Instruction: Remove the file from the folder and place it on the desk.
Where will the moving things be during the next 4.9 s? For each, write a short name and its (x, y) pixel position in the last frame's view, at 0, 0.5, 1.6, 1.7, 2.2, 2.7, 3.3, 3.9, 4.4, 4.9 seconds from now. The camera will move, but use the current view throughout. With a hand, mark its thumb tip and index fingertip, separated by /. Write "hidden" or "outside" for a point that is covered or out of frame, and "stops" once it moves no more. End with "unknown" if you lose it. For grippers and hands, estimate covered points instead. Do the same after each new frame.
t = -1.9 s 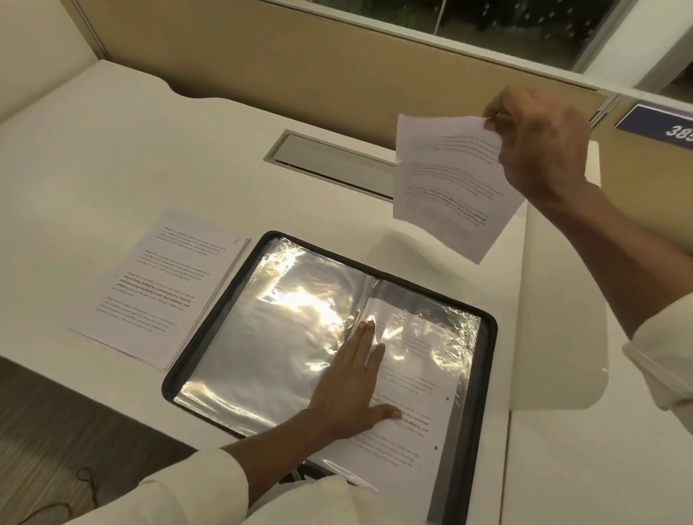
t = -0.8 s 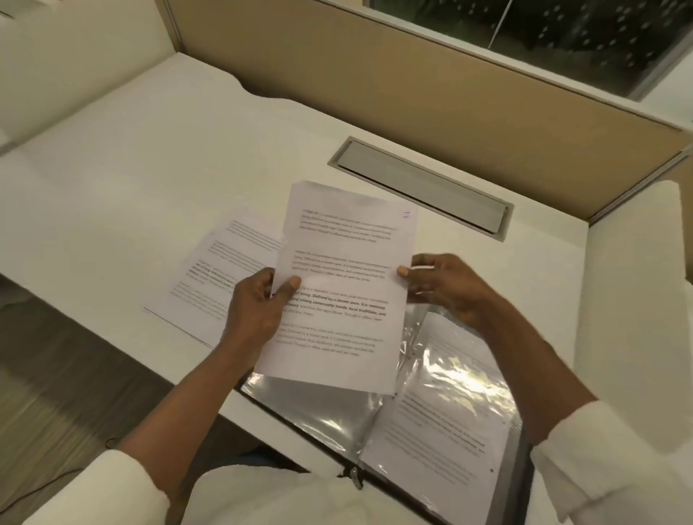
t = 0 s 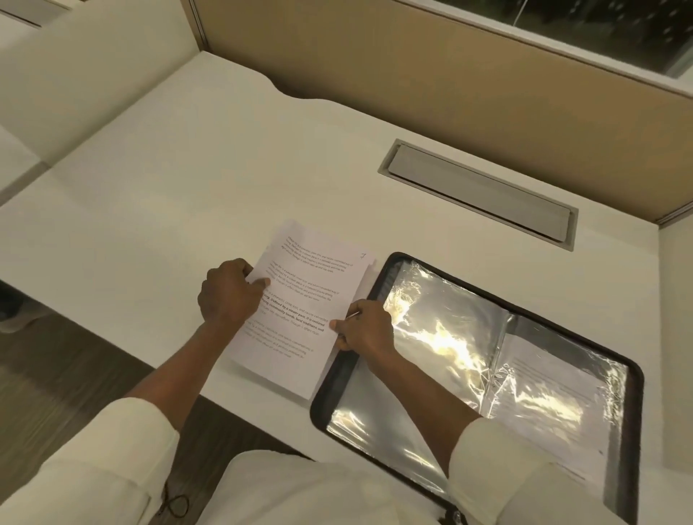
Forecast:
clear plastic folder sleeves: (550, 411) (550, 411) (550, 411) (550, 411) (555, 439) (566, 446) (579, 449) (529, 405) (433, 382) (426, 374)
left hand: (267, 279)/(253, 281) (271, 287)/(253, 281) (488, 445)/(481, 396) (495, 473)/(495, 403) (505, 470)/(499, 408) (546, 457)/(504, 402) (638, 425)/(560, 410) (529, 379)/(516, 373) (390, 332)/(390, 336) (383, 334)/(373, 326)
right hand: (331, 324)/(344, 320) (334, 323)/(353, 310) (496, 411)/(527, 398) (515, 426)/(556, 418) (544, 447)/(606, 442) (554, 443)/(594, 442) (546, 466)/(620, 441) (549, 462)/(636, 410) (546, 418)/(578, 390) (567, 390)/(608, 363)

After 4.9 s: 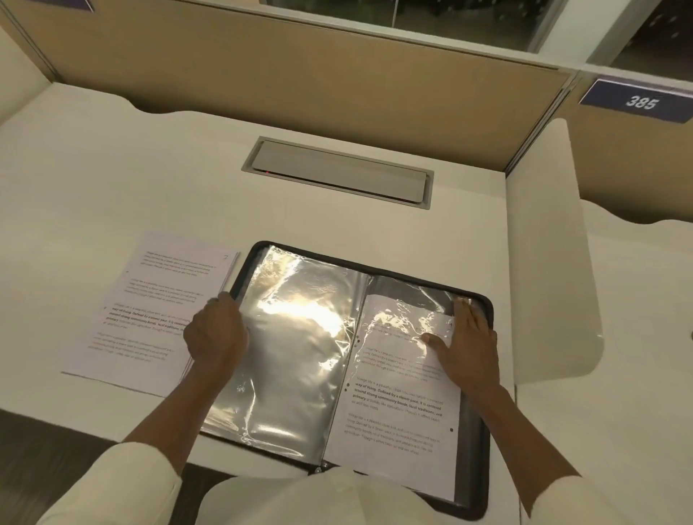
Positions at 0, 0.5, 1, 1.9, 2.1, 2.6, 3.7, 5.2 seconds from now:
printed paper sheet marked 10: (396, 392) (396, 392) (396, 392) (396, 392) (396, 393) (399, 389) (430, 273) (272, 292)
left hand: (237, 320)/(224, 314) (368, 309)/(361, 322) (387, 323)/(391, 326) (421, 300)/(412, 317) (421, 297)/(414, 322) (401, 372)/(373, 323) (401, 409)/(375, 346) (246, 301)/(244, 284)
right hand: (423, 334)/(456, 302) (421, 308)/(426, 313) (399, 325)/(398, 323) (410, 298)/(400, 296) (416, 298)/(412, 296) (402, 315)/(420, 306) (454, 211)/(463, 203) (317, 192)/(328, 186)

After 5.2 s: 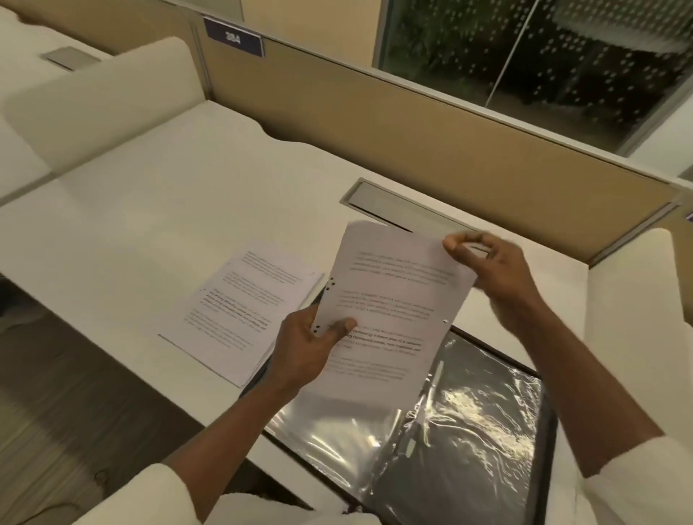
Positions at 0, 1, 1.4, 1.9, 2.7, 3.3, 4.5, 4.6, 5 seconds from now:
printed paper sheet marked 10: (384, 319) (249, 305) (253, 310) (249, 308) (242, 304) stops
clear plastic folder sleeves: (341, 433) (341, 433) (341, 433) (341, 433) (343, 369) (380, 386) (462, 453) (459, 435) (459, 435)
left hand: (352, 320)/(350, 305) (229, 288)/(217, 284) (230, 294)/(209, 276) (244, 287)/(233, 281) (346, 357)/(308, 320) (381, 353)/(373, 353) (421, 472)/(434, 419) (421, 461)/(435, 413) (399, 434)/(403, 351)
right hand: (444, 244)/(447, 241) (271, 314)/(290, 305) (272, 316)/(300, 301) (285, 318)/(296, 309) (367, 399)/(414, 380) (399, 400)/(428, 387) (510, 475)/(543, 470) (500, 461)/(548, 455) (479, 442)/(524, 432)

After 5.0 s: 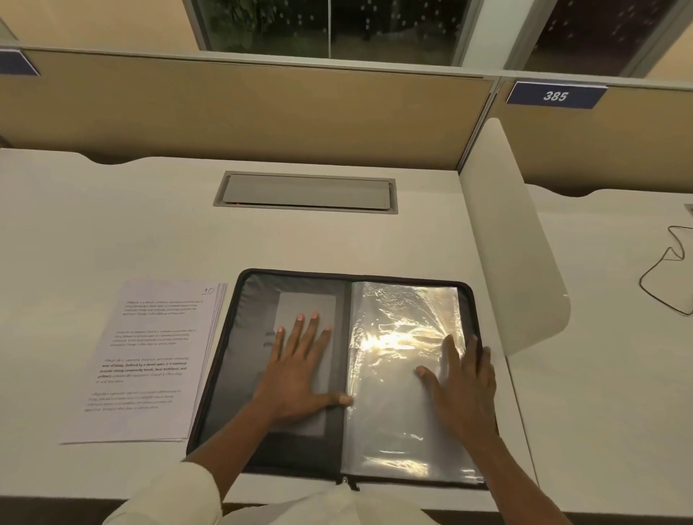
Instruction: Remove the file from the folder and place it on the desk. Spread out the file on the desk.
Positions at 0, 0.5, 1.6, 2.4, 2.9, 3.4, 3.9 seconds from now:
stack of printed papers: (147, 359) (147, 359) (147, 359) (141, 361) (149, 362) (134, 356) (77, 350)
left hand: (351, 398)/(327, 323) (363, 419)/(331, 343) (214, 404)/(212, 404) (107, 357)/(79, 360) (129, 341)/(92, 361) (112, 336)/(107, 336) (43, 326)/(58, 318)
right hand: (421, 365)/(453, 336) (444, 372)/(467, 345) (264, 394)/(265, 363) (183, 360)/(211, 337) (175, 340)/(213, 326) (163, 341)/(207, 328) (111, 337)/(159, 320)

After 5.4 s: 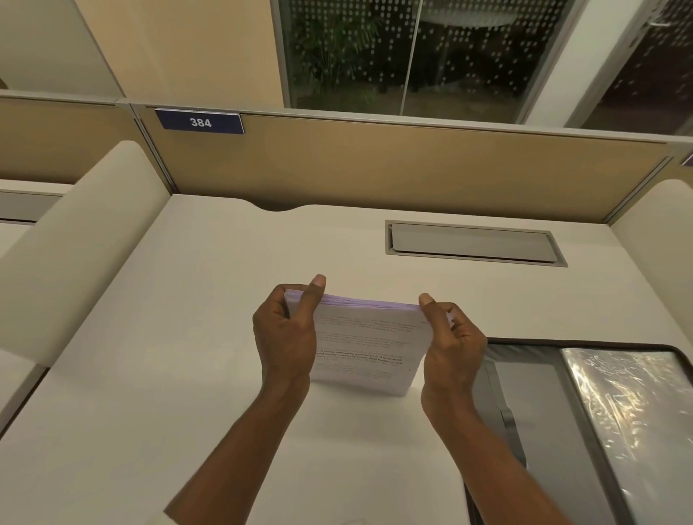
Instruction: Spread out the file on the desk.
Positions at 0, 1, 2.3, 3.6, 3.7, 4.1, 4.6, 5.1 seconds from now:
stack of printed papers: (366, 342) (381, 306) (371, 312) (369, 309) (369, 311) (368, 314) (364, 346) (368, 415)
left hand: (317, 275)/(315, 307) (339, 287)/(336, 273) (338, 309)/(325, 290) (325, 307)/(323, 291) (328, 311)/(325, 294) (327, 315)/(323, 298) (324, 330)/(326, 314) (332, 391)/(329, 384)
right hand: (430, 298)/(423, 329) (425, 302)/(426, 286) (393, 327)/(410, 305) (388, 320)/(398, 299) (387, 323)/(396, 305) (386, 326)/(393, 307) (401, 333)/(400, 320) (399, 402)/(401, 399)

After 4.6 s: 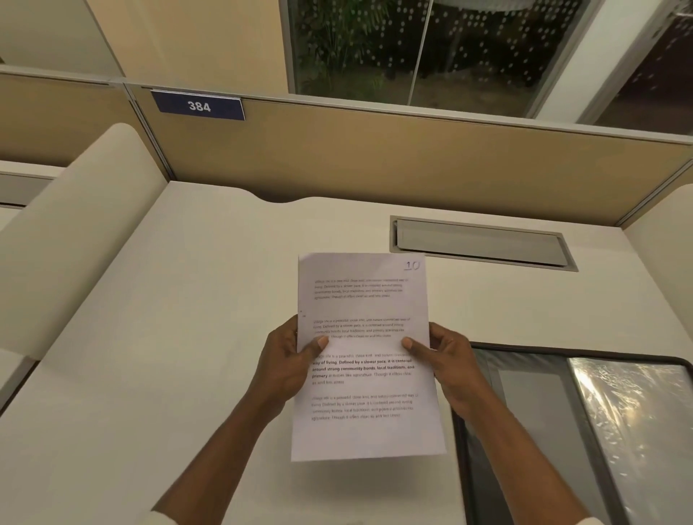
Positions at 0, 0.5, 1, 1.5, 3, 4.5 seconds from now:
stack of printed papers: (366, 355) (367, 423) (363, 428) (358, 428) (362, 423) (363, 424)
left hand: (324, 336)/(327, 319) (331, 396)/(327, 388) (386, 391)/(372, 383) (396, 354)/(384, 379) (370, 370)/(376, 386) (370, 374)/(352, 346)
right hand: (405, 342)/(404, 327) (399, 409)/(401, 406) (396, 413)/(408, 401) (385, 418)/(399, 398) (388, 370)/(388, 360) (393, 372)/(404, 376)

